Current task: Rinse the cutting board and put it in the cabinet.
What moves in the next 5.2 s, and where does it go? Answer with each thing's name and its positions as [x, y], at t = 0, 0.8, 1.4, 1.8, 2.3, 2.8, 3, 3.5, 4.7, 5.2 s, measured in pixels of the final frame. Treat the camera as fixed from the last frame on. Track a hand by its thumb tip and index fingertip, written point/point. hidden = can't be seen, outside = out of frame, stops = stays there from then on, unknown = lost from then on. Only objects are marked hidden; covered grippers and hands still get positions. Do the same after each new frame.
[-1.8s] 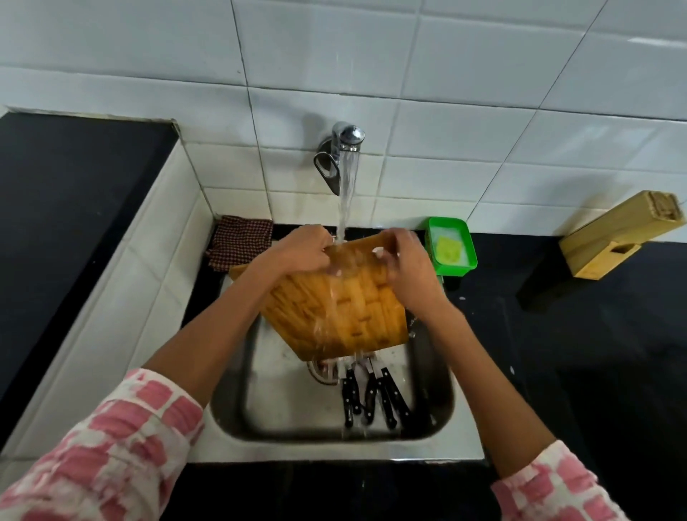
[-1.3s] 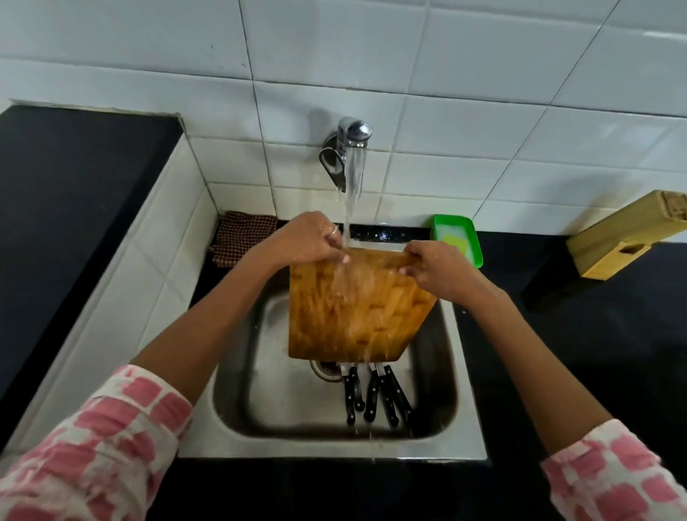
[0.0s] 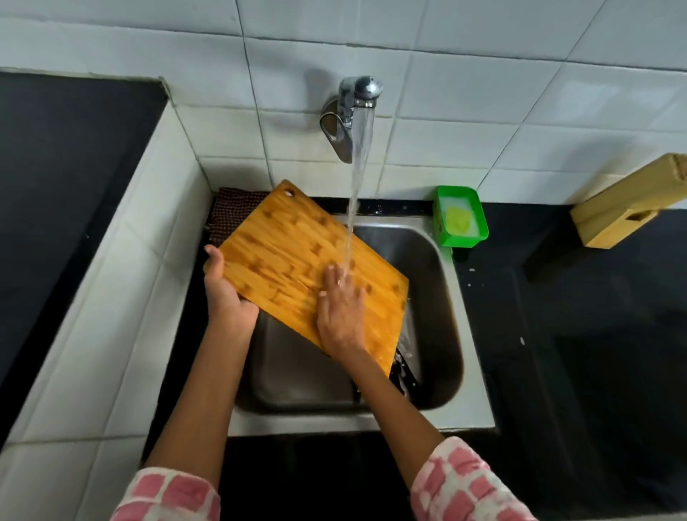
wooden cutting board: [308, 274] [357, 282] [329, 305] [323, 309] [336, 314] [333, 297] [344, 284] [441, 308] outside [679, 506]
chrome tap handle: [337, 139] [337, 139] [337, 139] [337, 139] [352, 133] [349, 140] [349, 140] [349, 140] hidden hidden
beige drawer with wire rack: hidden hidden hidden hidden hidden hidden hidden hidden outside [608, 485]
left hand: [211, 242]/[247, 236] [253, 277]/[261, 279] [374, 230]/[369, 213] [336, 170]/[340, 184] [325, 65]/[374, 91] [325, 134]/[320, 134] [320, 209]/[291, 191] [400, 268]/[373, 238] outside [669, 508]/[650, 496]
right hand: [325, 289]/[333, 263] [433, 267]/[434, 272] [380, 259]/[381, 261] [336, 245]/[342, 241] [345, 266]/[353, 262] [348, 252]/[359, 245] [356, 246]/[362, 229] [568, 294]/[550, 273] outside/[670, 517] [566, 460]/[563, 458]

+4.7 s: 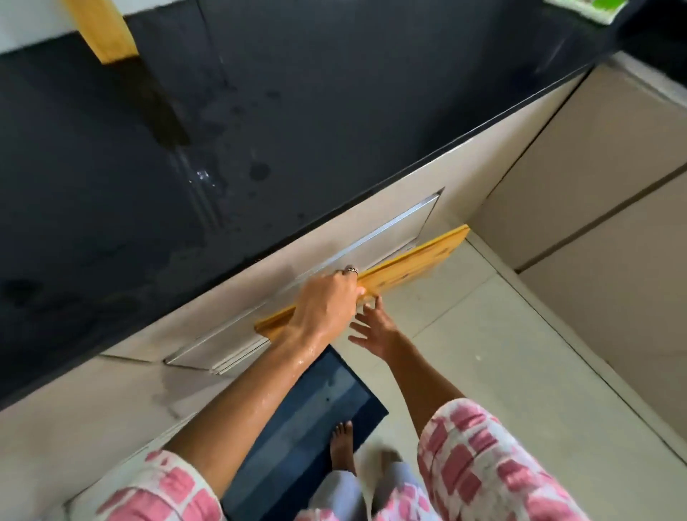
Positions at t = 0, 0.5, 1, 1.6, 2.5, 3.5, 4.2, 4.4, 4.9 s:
wooden cutting board: [367, 283] [350, 286] [349, 293] [364, 319] [360, 304] [347, 311] hidden hidden hidden
beige drawer with wire rack: [317, 306] [332, 304] [341, 317] [384, 370] [384, 370] [374, 373] [335, 314] [325, 297] [291, 333]
left hand: [370, 276]/[355, 267] [344, 293]/[330, 293] [342, 305]/[330, 299] [361, 316]/[355, 315] [349, 305]/[346, 297] [357, 388]/[350, 350] unknown
right hand: [364, 298]/[369, 299] [324, 304]/[317, 305] [341, 313]/[333, 313] [378, 303]/[363, 301] [373, 287]/[361, 288] [377, 377]/[370, 373] unknown

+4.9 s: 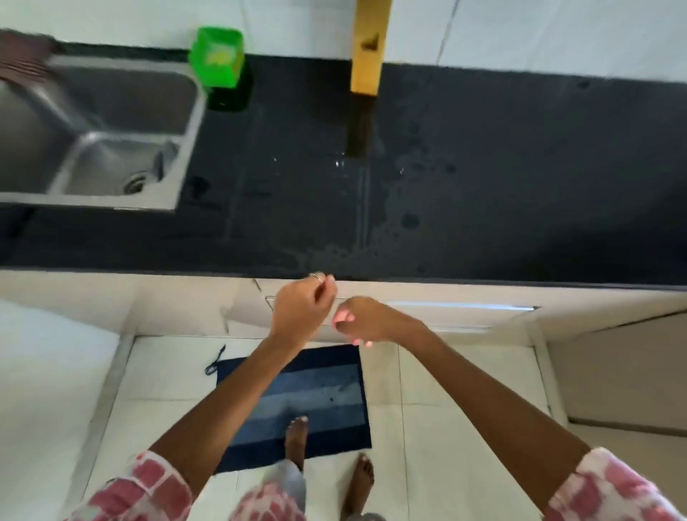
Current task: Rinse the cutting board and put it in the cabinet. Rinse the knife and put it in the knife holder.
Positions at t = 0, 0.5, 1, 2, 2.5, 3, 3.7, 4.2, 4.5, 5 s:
large pointed chef's knife with black handle: hidden hidden [175, 185] [86, 118] [69, 108] [64, 100] [56, 111] [47, 107] [31, 86] [23, 66]
left hand: [328, 273]/[320, 302] [90, 170]/[90, 183] [80, 157]/[91, 165] [82, 115]/[84, 114] [67, 103]/[66, 100] [64, 92]/[61, 89] [42, 100]/[56, 94] [31, 98]/[39, 91] [61, 90]/[55, 95] [50, 75]/[58, 76]
right hand: [339, 321]/[334, 326] [123, 166]/[126, 179] [166, 193]/[178, 192] outside outside outside [33, 82]/[61, 90] [47, 41]/[74, 41] [37, 40]/[42, 15] outside/[4, 6]

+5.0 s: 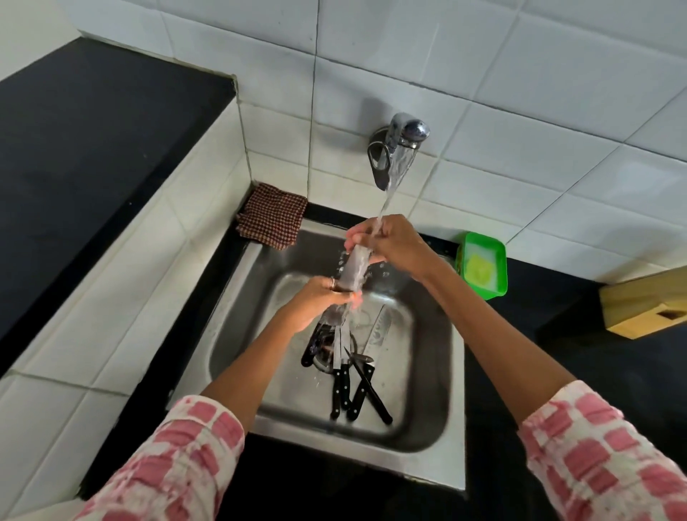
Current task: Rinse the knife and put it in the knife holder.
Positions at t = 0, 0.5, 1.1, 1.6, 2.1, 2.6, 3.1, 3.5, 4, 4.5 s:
large pointed chef's knife with black handle: [341, 295] [348, 297] [375, 268] [367, 264] [337, 289] [327, 296] [335, 306] [359, 296] [348, 301] [375, 270]
left hand: [356, 299]/[360, 297] [361, 284]/[368, 284] [351, 295]/[346, 304] [338, 270]/[350, 281] [334, 278]/[338, 275] [327, 284]/[334, 286] [346, 268]/[355, 276] [373, 273]/[380, 275] [353, 304]/[355, 301] [333, 307]/[336, 309]
right hand: [353, 238]/[349, 239] [357, 255]/[350, 255] [401, 235]/[405, 229] [352, 286]/[355, 278] [344, 305]/[341, 298] [342, 270]/[332, 276] [339, 256]/[335, 249] [367, 217]/[382, 228] [370, 240]/[377, 234] [427, 210]/[438, 207]

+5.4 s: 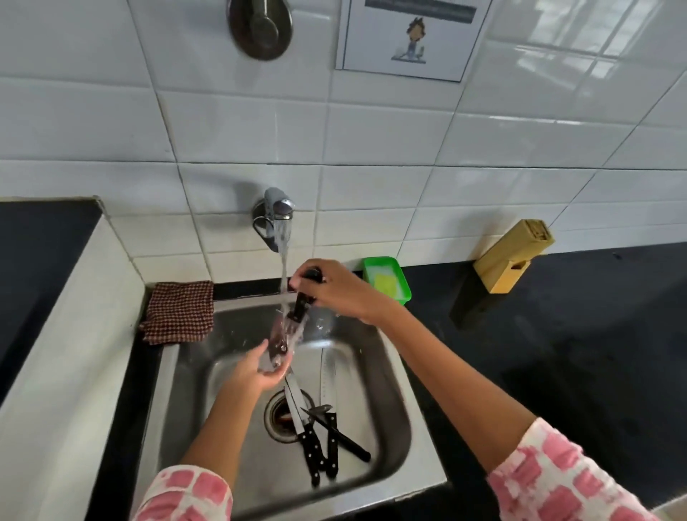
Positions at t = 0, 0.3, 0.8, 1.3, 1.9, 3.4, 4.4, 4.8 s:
large pointed chef's knife with black handle: [288, 328] [343, 315] [616, 276] outside [640, 233] hidden hidden hidden
santoku knife with black handle: [330, 401] [330, 401] hidden hidden hidden [339, 384] [281, 410] [294, 403]
left hand: [272, 338]/[273, 352] [287, 365]/[292, 366] [464, 289]/[454, 281] [541, 251]/[522, 217] [547, 276]/[535, 254] [291, 387]/[298, 391] [284, 354]/[277, 349] [264, 354]/[300, 348]
right hand: [290, 281]/[288, 284] [358, 260]/[356, 260] [605, 244]/[609, 243] outside [616, 210]/[634, 188] [333, 397]/[338, 394] [275, 390]/[271, 384] [276, 348]/[288, 334]

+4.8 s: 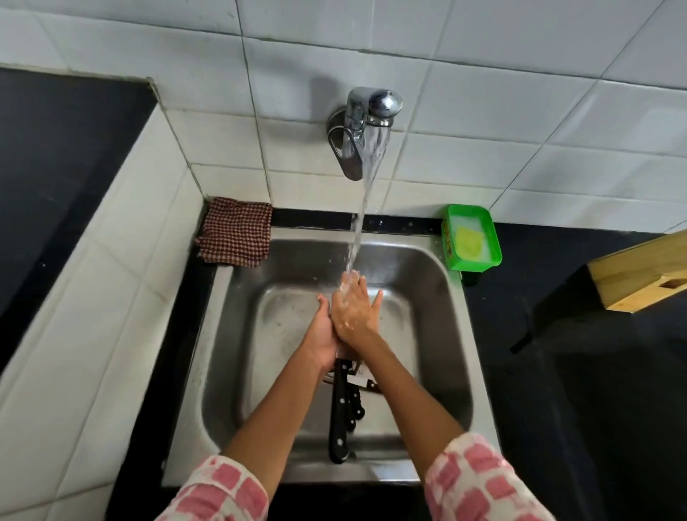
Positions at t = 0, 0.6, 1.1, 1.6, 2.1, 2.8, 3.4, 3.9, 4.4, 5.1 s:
santoku knife with black handle: [345, 352] [340, 341] [347, 305] [370, 286] [324, 306] [326, 318] [334, 344] [354, 289] [486, 304] outside
left hand: [320, 295]/[359, 296] [354, 317]/[355, 290] [346, 306]/[355, 315] [330, 300]/[343, 334] [339, 307]/[332, 318] [328, 323]/[320, 328] [340, 298]/[358, 298] [340, 314]/[344, 314] [397, 323]/[394, 317] outside
right hand: [333, 291]/[347, 277] [343, 278]/[345, 274] [367, 262]/[365, 262] [348, 297]/[351, 287] [329, 336]/[323, 320] [308, 267]/[328, 290] [316, 266]/[325, 267] [402, 201]/[412, 224] [535, 282]/[551, 280] outside

